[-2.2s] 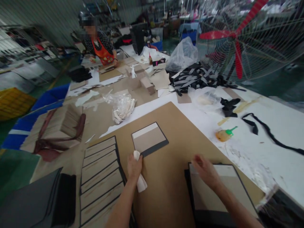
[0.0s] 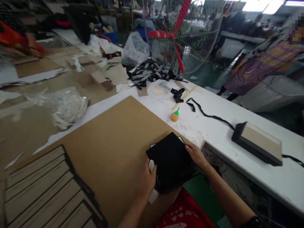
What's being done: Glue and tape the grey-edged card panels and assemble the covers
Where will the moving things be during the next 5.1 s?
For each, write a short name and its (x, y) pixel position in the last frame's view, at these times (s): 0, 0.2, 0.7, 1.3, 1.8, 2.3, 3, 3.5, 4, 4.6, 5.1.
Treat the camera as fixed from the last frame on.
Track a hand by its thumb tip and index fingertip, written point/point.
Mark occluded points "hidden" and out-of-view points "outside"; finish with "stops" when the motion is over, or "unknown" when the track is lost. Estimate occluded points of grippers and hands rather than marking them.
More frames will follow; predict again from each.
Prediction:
grey-edged card panel with black back: (170, 158) (171, 159) (173, 161) (173, 161) (175, 161) (178, 167) (183, 193) (171, 190) (176, 168) (177, 152) (175, 167)
bunch of white tape strips: (152, 180) (155, 181) (156, 181) (156, 179) (156, 183) (155, 188) (151, 202) (146, 215) (153, 184) (162, 186) (148, 184)
loose white tape strip: hidden hidden hidden (165, 141) (165, 141) (165, 141) (165, 141) (165, 143) (191, 121) (172, 185) hidden
left hand: (155, 165)/(150, 159) (156, 166)/(150, 160) (158, 163)/(149, 157) (160, 163)/(152, 162) (161, 167)/(150, 162) (161, 173)/(150, 165) (161, 215)/(159, 206) (158, 205)/(154, 209) (157, 173)/(153, 172) (169, 180)/(167, 187) (149, 169)/(150, 176)
right hand: (187, 146)/(185, 145) (185, 149)/(184, 145) (189, 155)/(188, 150) (180, 148)/(183, 147) (179, 139)/(179, 135) (185, 147)/(184, 142) (219, 171)/(206, 163) (173, 138)/(176, 138) (189, 123)/(190, 124) (172, 171)/(170, 171) (185, 152)/(184, 149)

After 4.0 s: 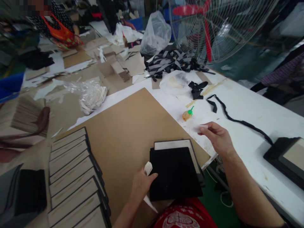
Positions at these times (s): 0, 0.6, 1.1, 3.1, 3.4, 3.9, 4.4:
grey-edged card panel with black back: (175, 174) (175, 160) (174, 173) (173, 171) (164, 165) (166, 169) (166, 160)
stack of black-backed card panels: (178, 162) (178, 162) (178, 162) (174, 166) (163, 160) (165, 162) (165, 153)
bunch of white tape strips: (148, 182) (154, 190) (144, 181) (149, 166) (134, 174) (135, 182) (137, 187)
loose white tape strip: (200, 128) (162, 194) hidden hidden hidden hidden hidden
left hand: (154, 172)/(151, 170) (161, 186)/(159, 192) (148, 166)/(148, 173) (154, 172)/(152, 172) (145, 171)/(139, 169) (147, 178)/(139, 164) unknown
right hand: (199, 129)/(200, 130) (164, 181)/(163, 179) (189, 158)/(190, 154) (184, 156)/(187, 147) (184, 159)/(186, 145) (181, 168)/(177, 150) (176, 158)/(177, 148)

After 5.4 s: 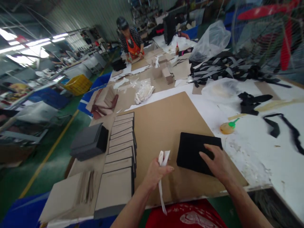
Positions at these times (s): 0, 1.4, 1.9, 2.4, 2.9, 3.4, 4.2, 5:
bunch of white tape strips: (161, 172) (98, 211) (92, 196) (92, 196) (97, 194) (100, 193) stops
white tape strip: hidden (115, 199) (114, 184) (116, 185) (118, 180) (118, 179) (119, 178) (121, 178)
left hand: (172, 169)/(168, 162) (108, 200)/(111, 196) (98, 193)/(99, 191) (96, 188)/(97, 190) (101, 181)/(101, 185) stops
right hand: (201, 153)/(203, 145) (107, 192)/(113, 196) (119, 175)/(123, 178) (126, 179)/(130, 182) (125, 175)/(130, 178) (123, 173)/(129, 177) (125, 170)/(130, 174) (134, 169)/(138, 169)

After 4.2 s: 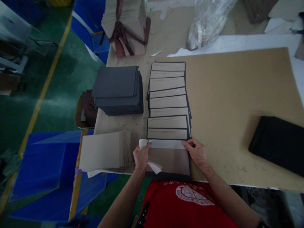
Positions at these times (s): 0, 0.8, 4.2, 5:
grey-edged card panel with black back: (280, 144) (280, 144) (280, 144) (287, 134)
stack of black-backed card panels: (279, 146) (279, 146) (279, 146) (286, 135)
bunch of white tape strips: (148, 155) (145, 154) (263, 147) hidden
left hand: (151, 143)/(148, 145) (148, 143)/(145, 146) (279, 138)/(260, 135) unknown
right hand: (184, 141)/(186, 145) (192, 141)/(195, 142) unknown

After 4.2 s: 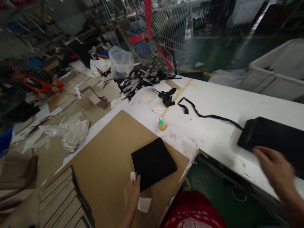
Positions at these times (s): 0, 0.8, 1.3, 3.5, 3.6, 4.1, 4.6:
grey-edged card panel with black back: (153, 163) (148, 158) (210, 160) hidden hidden hidden hidden
stack of black-backed card panels: (154, 165) (149, 159) (210, 160) hidden hidden hidden hidden
bunch of white tape strips: (138, 190) hidden hidden (171, 197) (148, 216) outside outside

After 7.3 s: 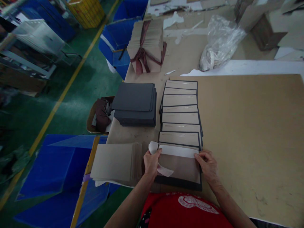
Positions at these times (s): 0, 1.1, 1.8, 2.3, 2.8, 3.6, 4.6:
bunch of white tape strips: (158, 158) (159, 156) (158, 156) (153, 159) (169, 164) (160, 147) (160, 146)
white tape strip: hidden hidden hidden hidden (171, 149) (180, 139) (180, 136)
left hand: (162, 149)/(158, 150) (162, 146)/(159, 149) (162, 146)/(159, 148) (159, 148)/(157, 150) (178, 155)/(175, 155) (165, 138)/(161, 141) (163, 135)/(160, 137)
right hand: (196, 154)/(198, 158) (195, 152)/(197, 156) (196, 150)/(199, 155) (202, 151)/(203, 149) (175, 147)/(176, 153) (198, 139)/(199, 141) (195, 136)/(197, 140)

